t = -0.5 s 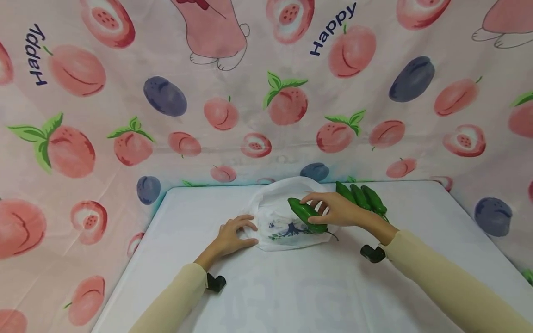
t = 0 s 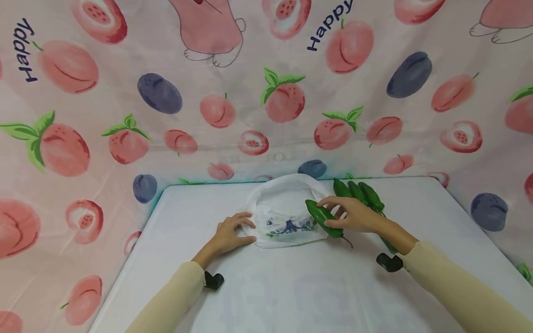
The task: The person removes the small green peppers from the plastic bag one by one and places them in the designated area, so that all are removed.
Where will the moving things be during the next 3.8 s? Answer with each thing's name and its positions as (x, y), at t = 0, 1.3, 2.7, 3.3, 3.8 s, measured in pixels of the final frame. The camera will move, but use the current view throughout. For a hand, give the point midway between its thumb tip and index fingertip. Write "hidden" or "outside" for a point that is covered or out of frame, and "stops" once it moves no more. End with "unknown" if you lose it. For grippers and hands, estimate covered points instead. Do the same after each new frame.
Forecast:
small green pepper: (324, 218) (362, 230) (364, 236) stops
left hand: (257, 233) (257, 233) (257, 233) (255, 231) (242, 223)
right hand: (322, 216) (355, 224) (358, 229) (358, 229) (364, 220)

